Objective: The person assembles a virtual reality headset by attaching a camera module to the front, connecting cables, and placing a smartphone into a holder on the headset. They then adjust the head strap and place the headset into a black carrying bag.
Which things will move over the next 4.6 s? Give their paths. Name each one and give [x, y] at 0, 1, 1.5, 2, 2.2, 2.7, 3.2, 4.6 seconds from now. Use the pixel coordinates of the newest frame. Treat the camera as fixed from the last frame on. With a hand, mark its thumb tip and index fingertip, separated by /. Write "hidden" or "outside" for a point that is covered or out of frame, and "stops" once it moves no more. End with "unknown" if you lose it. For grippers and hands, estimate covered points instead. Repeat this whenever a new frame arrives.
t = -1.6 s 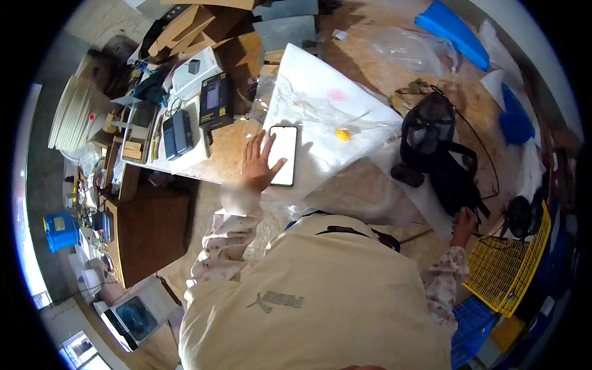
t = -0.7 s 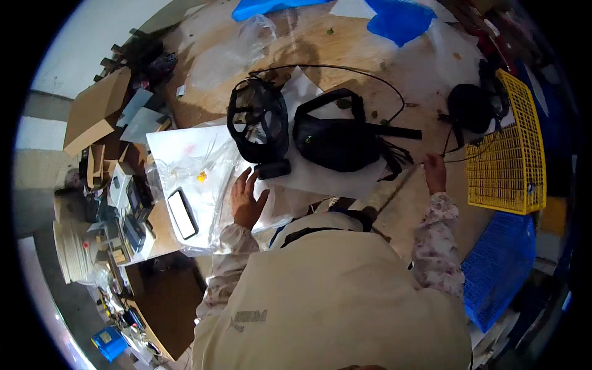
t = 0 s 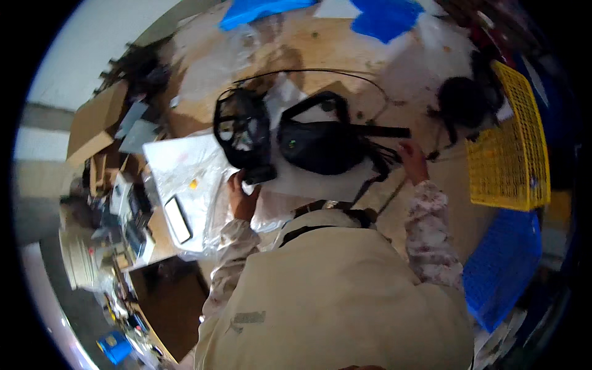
black open-frame headset with camera module: [243, 132] [243, 132] [231, 130] [215, 125] [215, 123] [215, 126] [219, 123] [244, 132]
left hand: [260, 187]/[243, 170] [269, 183]/[237, 172] [252, 172]/[239, 160] [231, 162]/[223, 150] [232, 159]/[225, 147] [233, 158]/[228, 150] [220, 159]/[227, 148] [240, 159]/[239, 150]
right hand: [399, 148]/[400, 143] [408, 144]/[407, 141] [360, 144]/[357, 139] [356, 142]/[355, 132] [298, 158]/[296, 121] [243, 151]/[246, 137] [250, 136]/[246, 135] [466, 144]/[469, 142]

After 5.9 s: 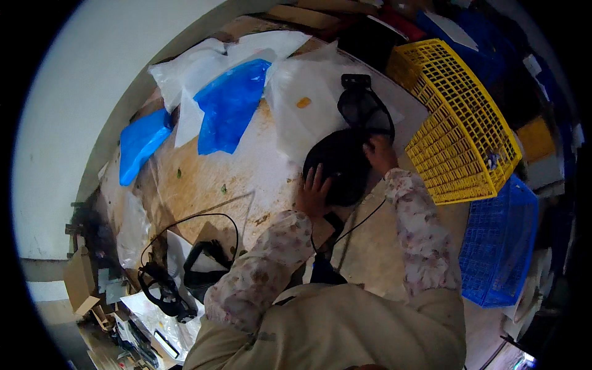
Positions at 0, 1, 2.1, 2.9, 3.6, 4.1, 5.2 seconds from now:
plain black waist bag: [339, 166] [294, 200] [292, 204] stops
black mesh headset with camera module: [364, 108] [317, 139] [314, 146] stops
left hand: [330, 201]/[334, 176] [283, 236]/[291, 209] [194, 347]/[188, 344] [184, 352]/[172, 352] [186, 353]/[171, 351] [187, 344]/[174, 338] [248, 295]/[242, 282]
right hand: [366, 148]/[370, 136] [328, 183]/[320, 162] [228, 261]/[221, 245] [211, 310]/[207, 298] [209, 306]/[203, 293] [246, 262]/[246, 251] [259, 270]/[260, 263]

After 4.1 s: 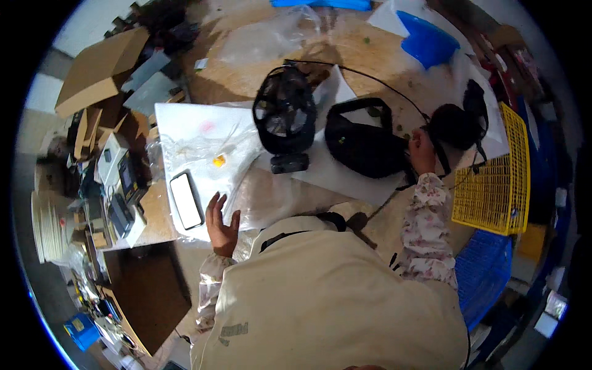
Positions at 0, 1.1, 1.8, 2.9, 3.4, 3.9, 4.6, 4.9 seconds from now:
black waist bag with green logo: [364, 146] [356, 140] [357, 142] [353, 146] stops
left hand: [238, 213]/[225, 196] [388, 173]/[399, 155] [395, 150]/[393, 146] [204, 208]/[191, 200] [227, 221]/[215, 209] [371, 178]/[382, 162] [367, 181]/[375, 161] [364, 184]/[373, 159]
right hand: [409, 140]/[411, 132] [401, 157]/[403, 152] [399, 154]/[398, 154] [384, 163]/[396, 141] [383, 163]/[396, 139] [381, 161]/[395, 139] stops

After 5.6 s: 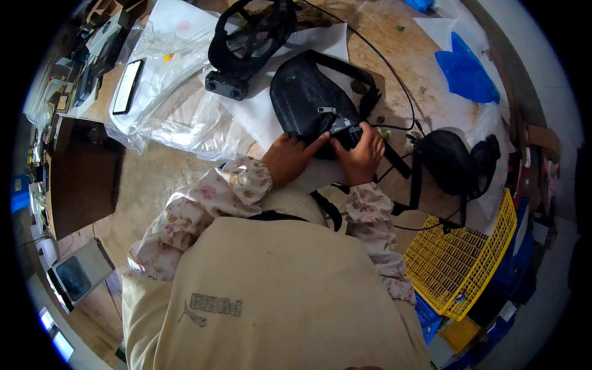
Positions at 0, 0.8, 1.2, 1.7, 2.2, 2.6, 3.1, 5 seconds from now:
black waist bag with green logo: [310, 105] [311, 100] [313, 101] [309, 83] [309, 86] [303, 85] [296, 85] [329, 97]
black control box with cables: [347, 134] [341, 124] [350, 130] [331, 102] [330, 104] [327, 102] [317, 102] [369, 113]
left hand: [303, 157]/[326, 134] [303, 142]/[314, 112] [299, 136]/[308, 105] [321, 133]/[335, 84] [316, 126]/[327, 81] [317, 126]/[325, 75] [315, 129]/[321, 81] [315, 125]/[334, 90]
right hand: [332, 138]/[364, 124] [329, 135]/[358, 112] [340, 146]/[369, 118] [334, 122]/[349, 81] [324, 72]/[327, 72] [306, 67]/[317, 73] [289, 65]/[306, 72] [361, 156]/[372, 138]

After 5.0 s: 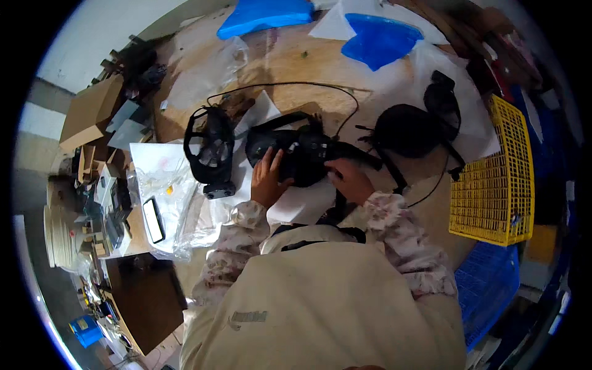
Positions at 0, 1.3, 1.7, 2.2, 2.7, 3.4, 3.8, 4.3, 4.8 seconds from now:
black waist bag with green logo: [287, 155] [287, 157] [289, 156] [284, 158] [287, 152] [287, 156] [277, 155] [273, 152] [273, 152]
plain black waist bag: [407, 130] [407, 130] [407, 130] [407, 130] [407, 130] [407, 130] [407, 130] [407, 130] [399, 121]
black control box with cables: [316, 148] [333, 126] [333, 125] [324, 129] stops
gray power bank with green display: hidden hidden hidden hidden hidden [335, 150] [292, 166] [284, 167] [276, 165]
left hand: [291, 180]/[285, 149] [284, 191]/[276, 163] [281, 188]/[275, 162] [288, 191]/[279, 181] [296, 183]/[291, 176] [289, 165]/[284, 172] [280, 173]/[277, 170] [267, 177]/[259, 169] [331, 154]/[332, 145]
right hand: [332, 181]/[332, 162] [347, 138]/[335, 110] [348, 139]/[337, 109] [323, 157]/[320, 148] [313, 161]/[313, 152] [362, 156]/[355, 135] [314, 178]/[311, 156] [311, 173]/[309, 150] [423, 132]/[431, 125]

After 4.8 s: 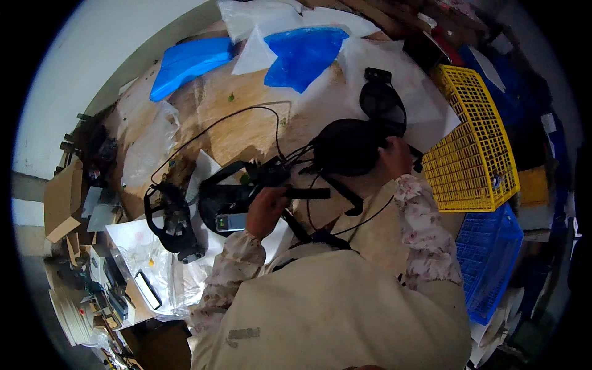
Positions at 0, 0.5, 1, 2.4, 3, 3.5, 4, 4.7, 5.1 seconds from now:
black control box with cables: [273, 173] [273, 173] [273, 173] [273, 173] [267, 175] [266, 178] [261, 175] [265, 171] [265, 171]
left hand: [284, 201]/[284, 192] [329, 198]/[336, 187] [283, 211]/[284, 201] [241, 228]/[229, 212] [259, 202]/[251, 191] [260, 188]/[260, 186] [252, 207]/[250, 204] [337, 179]/[341, 168] [320, 175]/[317, 155]
right hand: [381, 149]/[388, 139] [356, 158]/[355, 140] [352, 166]/[350, 143] [351, 161]/[350, 151] [282, 185]/[265, 162] [284, 188]/[264, 164] [272, 186]/[258, 160] [358, 170]/[357, 146] [357, 171]/[352, 135]

